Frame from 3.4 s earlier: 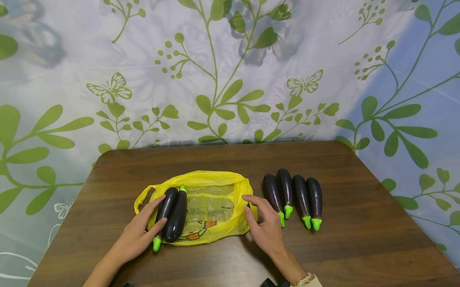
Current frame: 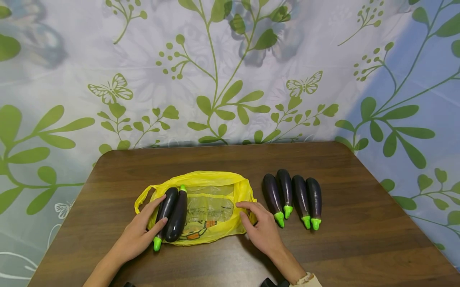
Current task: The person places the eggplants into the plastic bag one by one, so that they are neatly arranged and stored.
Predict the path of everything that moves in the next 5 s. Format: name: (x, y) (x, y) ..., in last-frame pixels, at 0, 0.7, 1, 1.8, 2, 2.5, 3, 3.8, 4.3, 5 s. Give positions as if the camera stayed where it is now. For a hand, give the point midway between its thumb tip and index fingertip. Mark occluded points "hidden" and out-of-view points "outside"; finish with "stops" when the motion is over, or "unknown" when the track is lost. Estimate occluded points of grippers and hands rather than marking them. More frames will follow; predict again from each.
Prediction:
right hand: (241, 211) (240, 213) (238, 217) (241, 212) (243, 211) (247, 206) (251, 203) (259, 200) (263, 199) (267, 197)

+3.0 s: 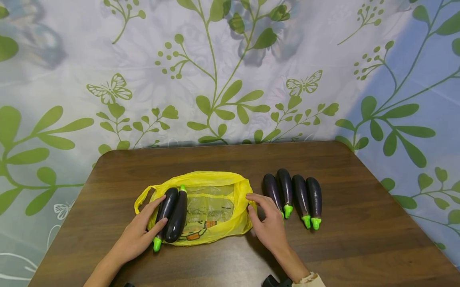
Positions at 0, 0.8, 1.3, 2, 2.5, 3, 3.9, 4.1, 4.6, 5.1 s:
dark purple eggplant with green stem: (273, 195) (273, 195) (273, 195) (273, 195) (273, 195) (267, 198) stops
right hand: (251, 203) (259, 200) (263, 199) (267, 197) stops

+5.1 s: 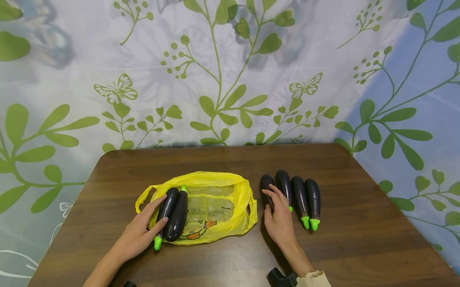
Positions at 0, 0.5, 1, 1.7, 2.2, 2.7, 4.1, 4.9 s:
dark purple eggplant with green stem: (269, 196) (268, 196) (268, 197) (265, 195) (265, 195) (265, 194) hidden (260, 194)

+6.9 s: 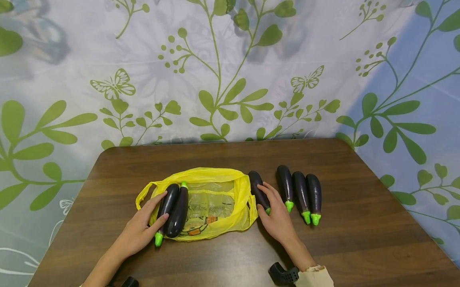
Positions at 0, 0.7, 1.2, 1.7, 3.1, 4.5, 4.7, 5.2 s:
dark purple eggplant with green stem: (259, 191) (260, 190) (261, 188) (261, 186) (255, 186) (246, 189) stops
right hand: (261, 197) (263, 196) (264, 194) (264, 193) (259, 194) (254, 195) stops

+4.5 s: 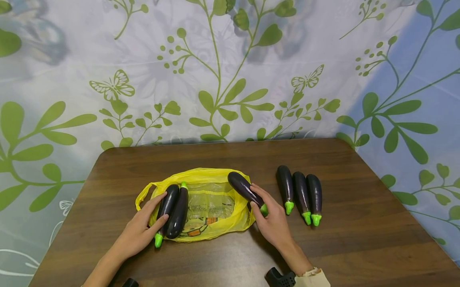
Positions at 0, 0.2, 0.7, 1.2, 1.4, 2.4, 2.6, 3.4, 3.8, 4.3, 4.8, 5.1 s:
dark purple eggplant with green stem: (246, 190) (246, 190) (244, 191) (243, 192) (242, 192) (236, 199) (236, 198) (231, 196) (229, 196) (225, 195) stops
right hand: (254, 196) (254, 196) (252, 197) (251, 198) (250, 199) (243, 205) (243, 204) (238, 204) (236, 205) (232, 203) (229, 203) (229, 201)

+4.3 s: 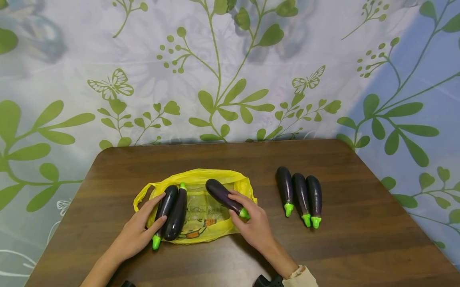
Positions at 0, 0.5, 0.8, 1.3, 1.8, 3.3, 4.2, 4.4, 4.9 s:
dark purple eggplant with green stem: (225, 197) (223, 197) (223, 195) (223, 193) (218, 192) (203, 198) (198, 200) (198, 202) (197, 205)
right hand: (232, 205) (229, 204) (229, 203) (229, 201) (225, 199) (208, 207) (203, 214) stops

